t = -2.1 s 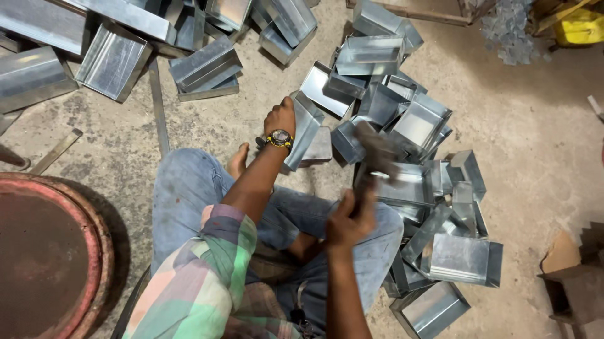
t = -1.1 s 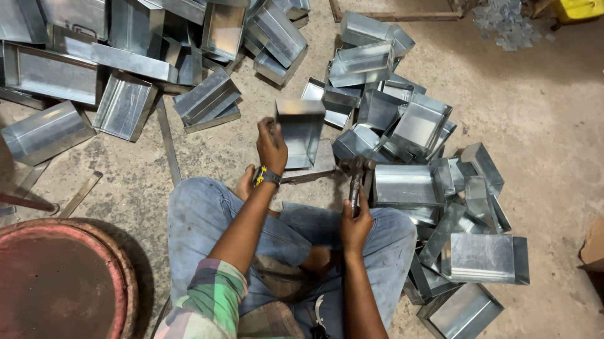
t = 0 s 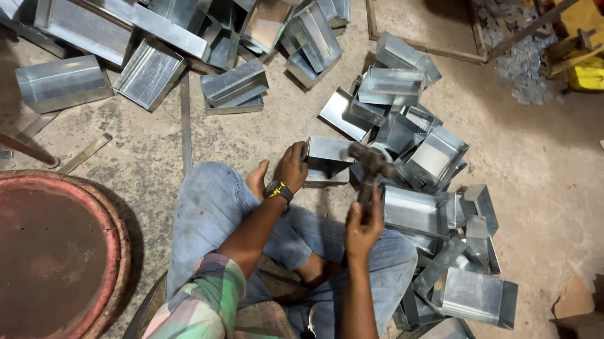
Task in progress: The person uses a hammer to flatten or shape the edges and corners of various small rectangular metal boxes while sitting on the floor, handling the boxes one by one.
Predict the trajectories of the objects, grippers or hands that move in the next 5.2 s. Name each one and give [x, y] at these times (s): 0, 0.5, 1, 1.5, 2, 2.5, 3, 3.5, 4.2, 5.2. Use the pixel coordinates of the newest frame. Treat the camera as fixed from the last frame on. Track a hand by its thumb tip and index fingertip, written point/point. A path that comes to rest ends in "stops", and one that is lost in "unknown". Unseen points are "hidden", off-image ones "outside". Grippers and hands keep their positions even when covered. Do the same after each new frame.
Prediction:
ball-peen hammer: [370, 168] [503, 193] [414, 168] [371, 173] [430, 200] [398, 151] [343, 133] [329, 150] [324, 163] [375, 168]
rectangular metal box: [327, 158] [316, 163] [318, 163] [316, 164] [328, 172] [328, 172] [325, 169] [328, 168] [330, 170] [335, 168]
left hand: [302, 160]/[304, 141] [318, 158]/[319, 153] [317, 159]/[319, 154] [316, 160]/[319, 152] [292, 170]/[291, 157] [299, 177]/[292, 158] [298, 178]/[290, 151] [298, 176]/[291, 149] [296, 174]/[290, 150] [325, 157]/[330, 148]
right hand: [354, 200]/[375, 181] [422, 201]/[467, 198] [386, 202]/[407, 185] [363, 207]/[379, 191] [379, 226]/[413, 216] [366, 205]/[398, 185] [346, 177]/[350, 151] [334, 193]/[338, 169] [326, 198]/[335, 179] [374, 206]/[392, 184]

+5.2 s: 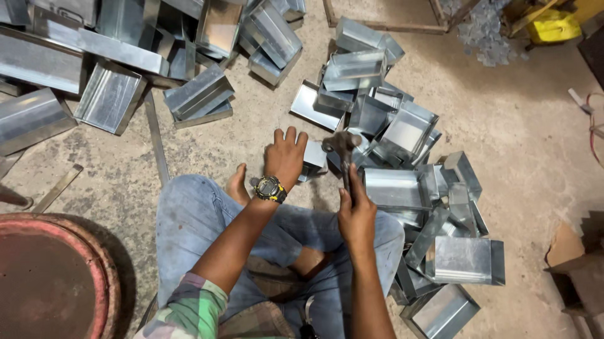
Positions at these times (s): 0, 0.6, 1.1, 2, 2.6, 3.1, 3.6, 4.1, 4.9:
ball-peen hammer: [343, 151] [377, 151] [344, 157] [350, 163] [293, 137] [284, 159] [279, 155] [298, 152] [289, 156]
rectangular metal box: [308, 156] [284, 157] [287, 158] [287, 157] [312, 162] [317, 157] [312, 153] [301, 167] [300, 175]
left hand: [297, 147]/[299, 138] [286, 157]/[287, 145] [287, 152]/[286, 145] [261, 161]/[256, 138] [277, 166]/[273, 156] [276, 171]/[272, 154] [278, 168]/[268, 149] [274, 175]/[274, 179] [271, 181]/[271, 185]
right hand: [348, 187]/[361, 163] [367, 192]/[384, 172] [340, 191]/[353, 172] [344, 193]/[356, 175] [301, 175]/[305, 152] [298, 195]/[296, 171] [296, 189]/[294, 167] [303, 192]/[310, 172] [290, 192]/[297, 175]

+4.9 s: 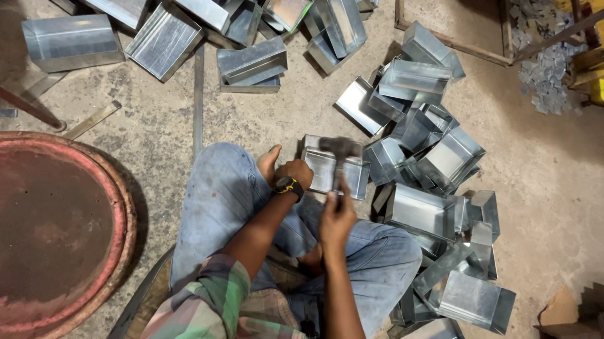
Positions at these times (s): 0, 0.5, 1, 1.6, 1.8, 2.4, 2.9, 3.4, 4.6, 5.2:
ball-peen hammer: [340, 155] [377, 164] [340, 155] [366, 155] [337, 150] [343, 161] [451, 161] [393, 183] [398, 174] [379, 163]
rectangular metal box: [335, 173] [341, 159] [358, 157] [351, 156] [355, 152] [349, 154] [348, 153] [323, 136] [327, 138] [329, 145]
left hand: [305, 171]/[302, 175] [320, 163]/[312, 146] [313, 161]/[310, 144] [312, 159]/[311, 144] [312, 158]/[310, 142] [311, 157]/[309, 136] [345, 137]/[347, 131] [296, 138]/[292, 137] [298, 138]/[286, 104] [334, 147]/[340, 137]
right hand: [330, 191]/[342, 176] [363, 206]/[382, 187] [343, 192]/[352, 172] [353, 196]/[364, 178] [342, 189]/[349, 169] [341, 199]/[353, 183] [416, 204]/[438, 189] [379, 211]/[394, 197] [383, 206]/[399, 192] [374, 197]/[389, 184]

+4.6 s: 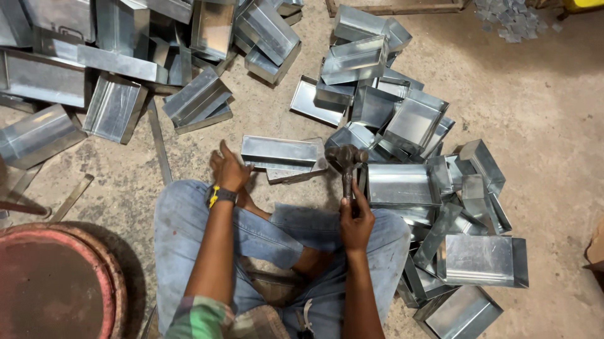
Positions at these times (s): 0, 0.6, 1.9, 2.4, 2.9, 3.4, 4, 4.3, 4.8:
ball-peen hammer: [346, 164] [323, 161] [366, 179] [360, 177] [360, 176] [365, 178] [368, 153] [336, 159] [337, 156]
rectangular metal box: [279, 153] [279, 160] outside hidden hidden hidden hidden hidden hidden
rectangular metal box: [334, 95] [334, 95] [334, 95] [326, 104] [344, 100] [295, 153] [292, 146] [295, 146] [295, 153]
left hand: [252, 163]/[228, 137] [284, 160]/[285, 149] outside [332, 126]/[331, 104] [349, 123]/[347, 117] [312, 170]/[309, 168] [303, 142]/[286, 119] [301, 144]/[287, 120] [295, 156]/[285, 126]
right hand: [343, 199]/[354, 181] [330, 194]/[340, 177] [358, 199]/[369, 187] [352, 203]/[362, 190] [351, 202]/[362, 190] [355, 202]/[364, 190] [355, 194]/[370, 177] [338, 184]/[346, 165] [336, 187]/[345, 168]

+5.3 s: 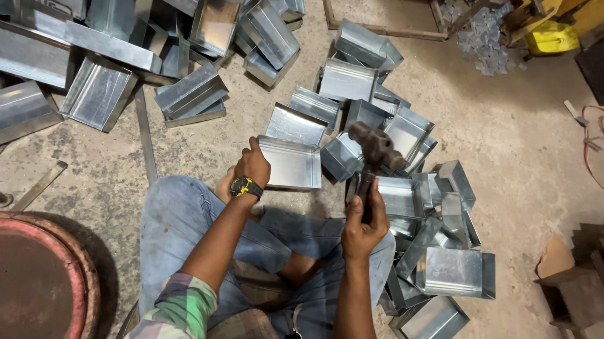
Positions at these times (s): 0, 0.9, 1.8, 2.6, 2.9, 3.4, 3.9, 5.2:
ball-peen hammer: [374, 156] [372, 173] [341, 172] [349, 155] [344, 169] [371, 158] [340, 161] [360, 166]
rectangular metal box: [288, 164] [292, 180] [294, 156] [292, 172] [294, 169] [297, 164] stops
left hand: [258, 161]/[253, 146] [281, 161]/[276, 150] [303, 164]/[297, 150] [304, 186]/[296, 170] [300, 172]/[292, 159] [296, 169]/[296, 153] [297, 170]/[296, 152] [277, 165]/[267, 142]
right hand: [355, 201]/[371, 186] [361, 207]/[375, 193] [342, 196]/[353, 179] [339, 191]/[351, 175] [338, 201]/[349, 186] [364, 201]/[379, 184] [343, 199]/[353, 177] [352, 202]/[366, 182]

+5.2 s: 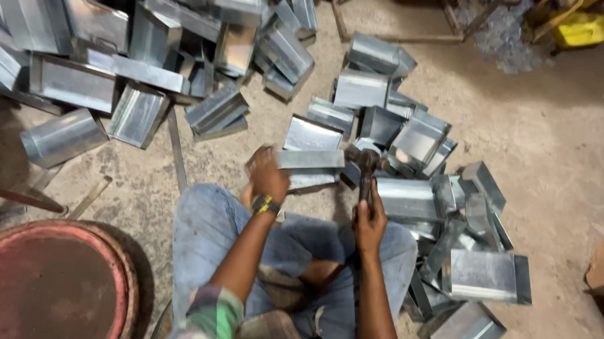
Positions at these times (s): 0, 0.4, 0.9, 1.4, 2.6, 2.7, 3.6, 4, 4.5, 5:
ball-peen hammer: [366, 166] [356, 166] [308, 170] [457, 166] [385, 166] [404, 158] [336, 171] [336, 175] [369, 153] [296, 156]
rectangular metal box: [308, 167] [318, 166] [320, 169] [312, 171] [294, 172] [292, 174] [291, 173] [289, 172] [314, 167] [318, 169]
left hand: [287, 169]/[277, 147] [289, 182]/[279, 167] [286, 177]/[279, 163] [303, 166]/[305, 157] [288, 169]/[292, 159] [291, 171]/[293, 162] [290, 171]/[292, 159] [290, 170]/[290, 159] [290, 179]/[282, 158] [291, 179]/[283, 162]
right hand: [359, 200]/[373, 181] [331, 199]/[350, 178] [310, 200]/[323, 179] [396, 192]/[411, 171] [379, 201]/[389, 182] [391, 202]/[405, 182] [340, 202]/[349, 184] [338, 207]/[347, 188] [356, 206]/[379, 176] [312, 194]/[315, 168]

